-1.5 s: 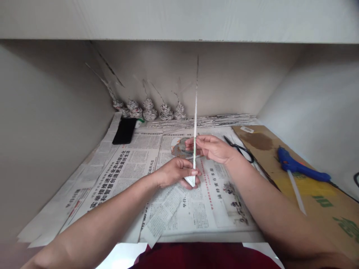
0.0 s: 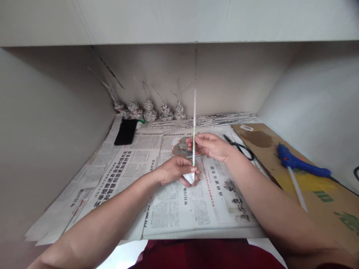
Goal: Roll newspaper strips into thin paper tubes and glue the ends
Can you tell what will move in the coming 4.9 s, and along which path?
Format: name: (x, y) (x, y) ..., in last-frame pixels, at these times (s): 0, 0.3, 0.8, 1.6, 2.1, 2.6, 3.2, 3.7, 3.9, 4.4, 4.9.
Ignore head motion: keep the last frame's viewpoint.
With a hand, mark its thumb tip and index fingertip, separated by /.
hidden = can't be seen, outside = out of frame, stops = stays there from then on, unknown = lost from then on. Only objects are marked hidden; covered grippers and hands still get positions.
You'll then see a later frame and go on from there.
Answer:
rolled newspaper tube: (195, 120) (199, 118) (198, 117) (202, 115) (202, 114) (203, 114) (197, 113) (200, 113) (198, 114) stops
right hand: (194, 139)/(190, 142) (195, 137)/(193, 141) (194, 138)/(191, 141) (195, 137)/(195, 140) (196, 138)/(191, 139) (198, 138)/(194, 142) (197, 135)/(197, 140) (196, 131)/(196, 140) (189, 140)/(189, 142) (187, 146)/(189, 144) (194, 135)/(192, 138)

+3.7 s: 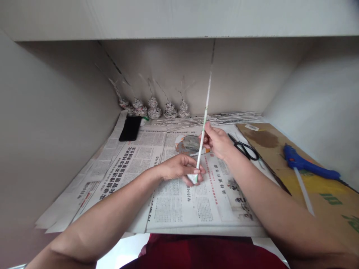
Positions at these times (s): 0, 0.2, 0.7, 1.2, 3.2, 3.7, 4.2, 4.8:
rolled newspaper tube: (206, 111) (204, 112) (203, 112) (203, 110) (211, 171) (212, 171) (211, 168) (209, 183)
left hand: (202, 173)/(206, 174) (202, 172)/(206, 172) (202, 171)/(206, 171) (202, 171)/(205, 169) (163, 126)/(163, 127) (159, 124)/(160, 126) (152, 123)/(153, 124) (150, 121)/(150, 123)
right hand: (202, 129)/(201, 138) (194, 137)/(193, 140) (191, 144)/(193, 142) (199, 132)/(197, 136) unknown

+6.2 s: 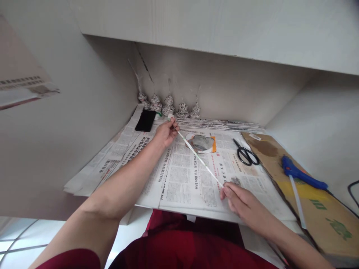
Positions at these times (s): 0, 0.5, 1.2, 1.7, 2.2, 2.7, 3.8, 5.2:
left hand: (174, 117)/(173, 121) (176, 122)/(176, 123) (175, 122)/(176, 123) (181, 124)/(182, 126) (182, 125)/(183, 127) (177, 121)/(177, 123) (178, 120)/(178, 122) (183, 125)/(183, 126)
right hand: (225, 186)/(225, 197) (213, 175)/(206, 177) (210, 173)/(204, 180) (196, 159)/(194, 165) (193, 153)/(191, 162) (215, 186)/(218, 195) (212, 181)/(208, 190) (195, 153)/(189, 161)

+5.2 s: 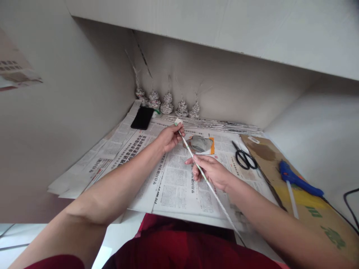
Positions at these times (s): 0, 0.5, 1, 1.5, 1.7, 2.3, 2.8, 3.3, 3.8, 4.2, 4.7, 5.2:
rolled newspaper tube: (208, 182) (209, 182) (210, 181) (209, 181) (208, 181) (208, 184) (207, 183) (209, 178) (211, 175) (211, 182) (205, 180) (207, 172)
right hand: (194, 156)/(187, 163) (193, 154)/(189, 162) (195, 154)/(192, 163) (195, 154)/(191, 162) (195, 152)/(190, 160) (195, 156)/(191, 162) (196, 162)/(192, 169) (212, 180)/(207, 192) (210, 178)/(210, 186) (199, 167)/(197, 168) (192, 150)/(192, 161) (193, 149)/(195, 158)

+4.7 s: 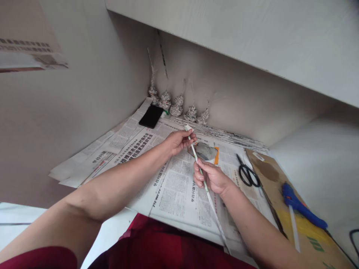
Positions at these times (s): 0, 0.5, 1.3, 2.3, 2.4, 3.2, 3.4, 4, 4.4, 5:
rolled newspaper tube: (207, 191) (211, 183) (210, 186) (210, 190) (212, 189) (210, 189) (211, 189) (212, 190) (214, 190) (206, 186)
left hand: (191, 131)/(192, 132) (193, 133)/(194, 135) (195, 136)/(197, 138) (193, 136)/(194, 138) (193, 136)/(194, 138) (199, 139)/(200, 140) (200, 139)/(200, 141) (200, 139)/(201, 141) (202, 140)/(203, 142) (186, 125)/(186, 127)
right hand: (198, 158)/(197, 169) (200, 156)/(200, 166) (200, 157)/(201, 165) (195, 160)/(193, 168) (195, 162)/(195, 169) (202, 156)/(200, 166) (202, 156)/(198, 166) (204, 154)/(203, 167) (204, 156)/(204, 167) (197, 161)/(191, 171)

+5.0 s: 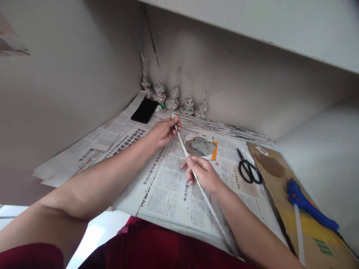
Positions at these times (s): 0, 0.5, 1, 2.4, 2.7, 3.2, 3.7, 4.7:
rolled newspaper tube: (199, 185) (201, 176) (212, 181) (203, 184) (203, 185) (201, 192) (203, 192) (206, 187)
left hand: (178, 118)/(178, 120) (165, 111)/(166, 114) (170, 111)/(169, 113) (179, 117)/(178, 121) (179, 118)/(178, 121) (186, 124)/(184, 128) (189, 126)/(186, 130) (183, 122)/(183, 125)
right hand: (189, 158)/(184, 168) (191, 170)/(196, 173) (222, 190)/(218, 205) (200, 177)/(195, 185) (203, 182)/(196, 181) (194, 164)/(190, 173) (191, 164)/(189, 175) (206, 187)/(203, 195)

